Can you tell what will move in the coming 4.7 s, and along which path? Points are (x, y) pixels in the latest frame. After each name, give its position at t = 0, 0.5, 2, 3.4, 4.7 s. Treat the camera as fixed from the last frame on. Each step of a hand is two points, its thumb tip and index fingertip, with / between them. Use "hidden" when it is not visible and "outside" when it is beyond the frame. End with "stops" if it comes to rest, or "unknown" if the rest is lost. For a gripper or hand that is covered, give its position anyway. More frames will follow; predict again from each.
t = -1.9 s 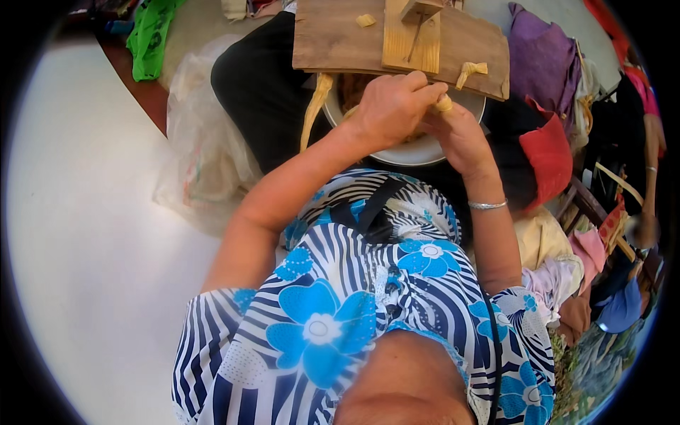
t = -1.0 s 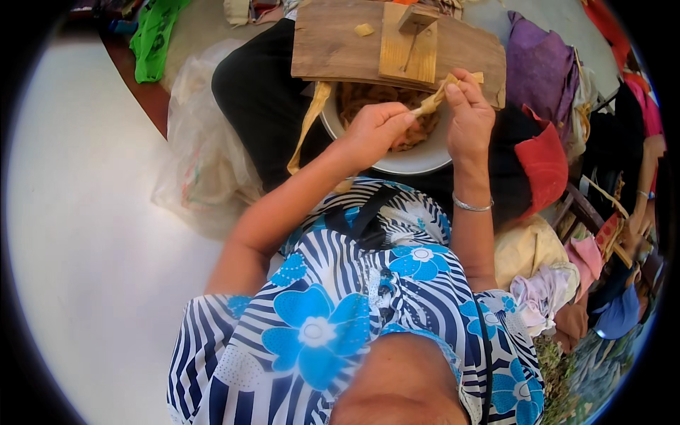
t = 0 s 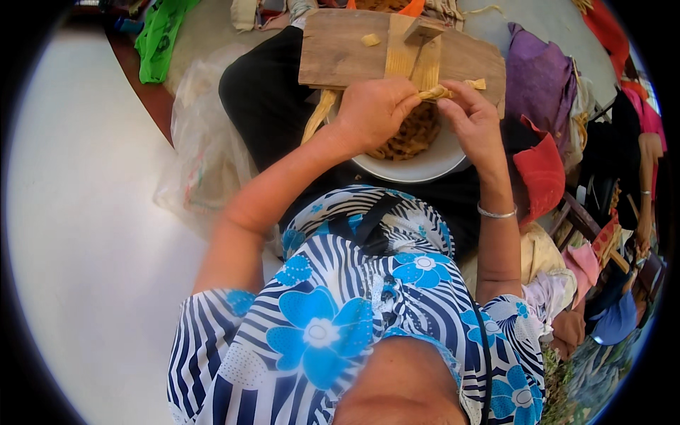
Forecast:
long yellow tofu skin strip: (428, 95) (432, 113) (435, 113) (433, 120) (421, 71)
left hand: (416, 102)/(410, 99) (426, 126)/(416, 127) (419, 118)/(423, 122) (433, 130)/(438, 112) (405, 71)/(407, 69)
right hand: (443, 102)/(440, 89) (442, 114)/(436, 102) (452, 90)/(456, 95) (428, 120)/(419, 111) (446, 73)/(441, 72)

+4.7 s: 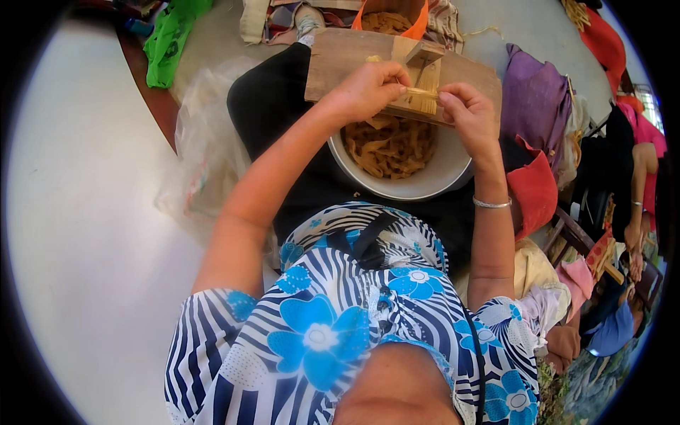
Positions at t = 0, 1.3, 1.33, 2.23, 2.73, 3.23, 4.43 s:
long yellow tofu skin strip: (419, 92) (456, 116) (451, 114) (425, 135) (424, 132) (420, 128) (395, 102)
left hand: (404, 92)/(406, 90) (440, 131)/(448, 135) (442, 131)/(449, 132) (424, 146)/(423, 130) (412, 136)/(415, 150) (407, 129)/(405, 129) (391, 92)/(389, 99)
right hand: (442, 95)/(438, 93) (448, 107)/(435, 98) (444, 108)/(435, 95) (421, 137)/(412, 129) (443, 112)/(442, 111) (433, 119)/(425, 117) (461, 114)/(468, 101)

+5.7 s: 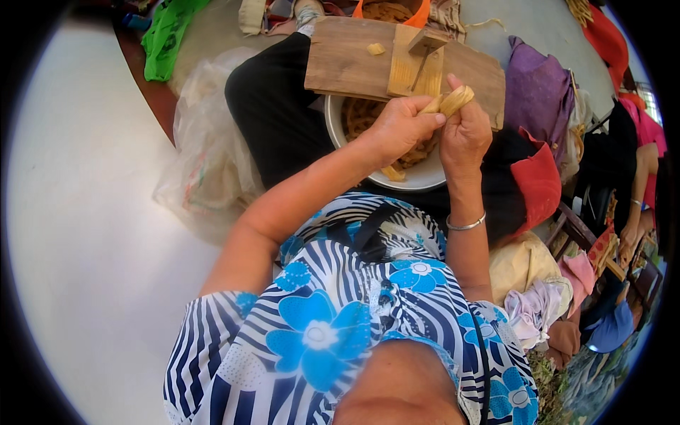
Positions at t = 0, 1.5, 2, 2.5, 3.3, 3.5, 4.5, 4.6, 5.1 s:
long yellow tofu skin strip: (452, 101) (423, 123) (425, 102) (414, 76) (467, 122) (447, 93) (438, 111) (441, 115) (426, 121)
left hand: (442, 118)/(446, 122) (401, 129)/(402, 125) (403, 97)/(404, 103) (394, 59)/(391, 59) (431, 102)/(431, 114) (446, 116)/(452, 114) (432, 115)/(431, 117) (433, 120)/(431, 126) (402, 124)/(403, 123)
right hand: (449, 106)/(449, 80) (461, 108)/(455, 100) (459, 115)/(459, 128) (451, 95)/(452, 99) (451, 115)/(424, 109) (448, 95)/(444, 77) (444, 118)/(442, 113) (450, 112)/(447, 108) (443, 119)/(441, 123)

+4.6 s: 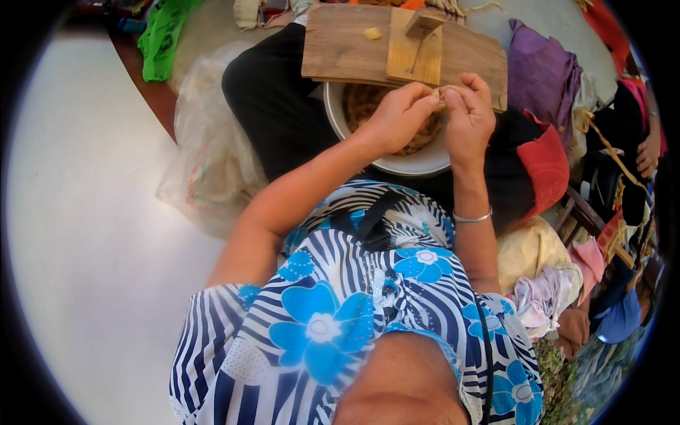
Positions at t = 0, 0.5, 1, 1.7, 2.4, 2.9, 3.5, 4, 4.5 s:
long yellow tofu skin strip: (441, 97) (426, 104) (425, 79) (422, 55) (420, 99) (411, 131) (439, 88) (429, 119) (426, 95)
left hand: (433, 102)/(432, 108) (401, 108)/(403, 106) (406, 79)/(406, 75) (399, 44)/(399, 46) (415, 104)/(417, 105) (429, 88)/(424, 99) (434, 108)/(435, 114) (410, 122)/(415, 115) (430, 101)/(427, 95)
right hand: (451, 94)/(447, 90) (443, 101)/(442, 105) (466, 76)/(465, 82) (452, 66)/(454, 74) (443, 95)/(451, 82) (422, 138)/(424, 151) (439, 94)/(436, 70) (424, 115)/(415, 120) (425, 98)/(413, 88)

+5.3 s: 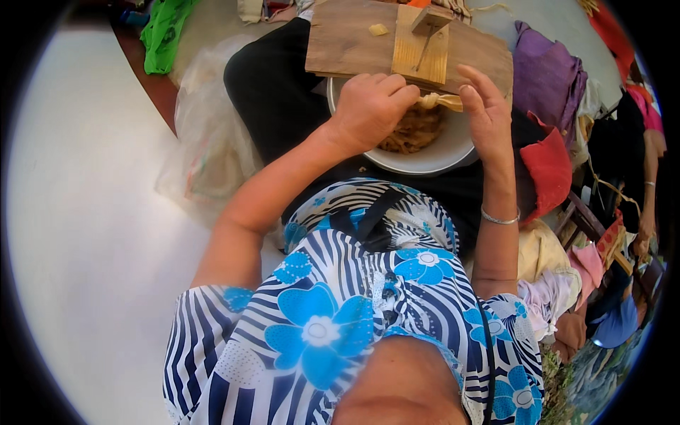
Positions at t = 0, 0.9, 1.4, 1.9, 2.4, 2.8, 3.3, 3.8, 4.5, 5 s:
long yellow tofu skin strip: (431, 101) (435, 85) (415, 53) (433, 101) (477, 89) (443, 96) (435, 109) (435, 109) (438, 96) (420, 53)
left hand: (406, 99)/(408, 95) (418, 81)/(421, 83) (400, 44)/(401, 43) (430, 95)/(429, 107) (468, 113)/(479, 108) (429, 107)/(433, 101) (432, 117)/(433, 105) (418, 112)/(417, 119) (420, 90)/(424, 89) (403, 46)/(402, 46)
right hand: (461, 87)/(458, 72) (458, 85)/(452, 82) (439, 62)/(438, 62) (434, 74)/(436, 74) (468, 87)/(462, 66) (446, 98)/(441, 94) (427, 111)/(419, 102) (448, 101)/(445, 92) (453, 99)/(446, 92) (442, 60)/(439, 58)

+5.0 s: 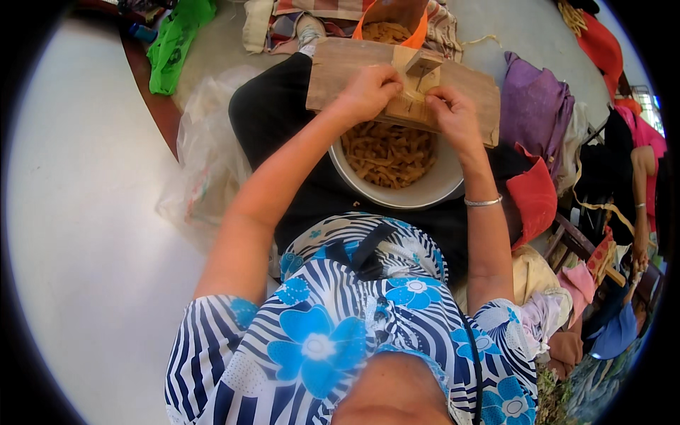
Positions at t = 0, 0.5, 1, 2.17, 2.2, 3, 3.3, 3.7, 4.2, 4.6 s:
long yellow tofu skin strip: (412, 91) (420, 140) (476, 143) (422, 155) (422, 155) (422, 146) (428, 137) (425, 120) (412, 92) (395, 108)
left hand: (397, 85)/(396, 85) (416, 133)/(415, 140) (461, 151)/(470, 150) (417, 165)/(423, 147) (420, 165)/(425, 147) (402, 155)/(404, 160) (408, 142)/(408, 137) (401, 119)/(402, 115) (392, 81)/(392, 82) (388, 97)/(385, 100)
right hand: (433, 98)/(430, 96) (426, 124)/(427, 125) (472, 143)/(456, 124) (424, 154)/(409, 147) (423, 154)/(410, 147) (451, 135)/(449, 121) (455, 125)/(457, 109) (451, 123)/(447, 112) (439, 101)/(435, 100) (437, 111)/(439, 102)

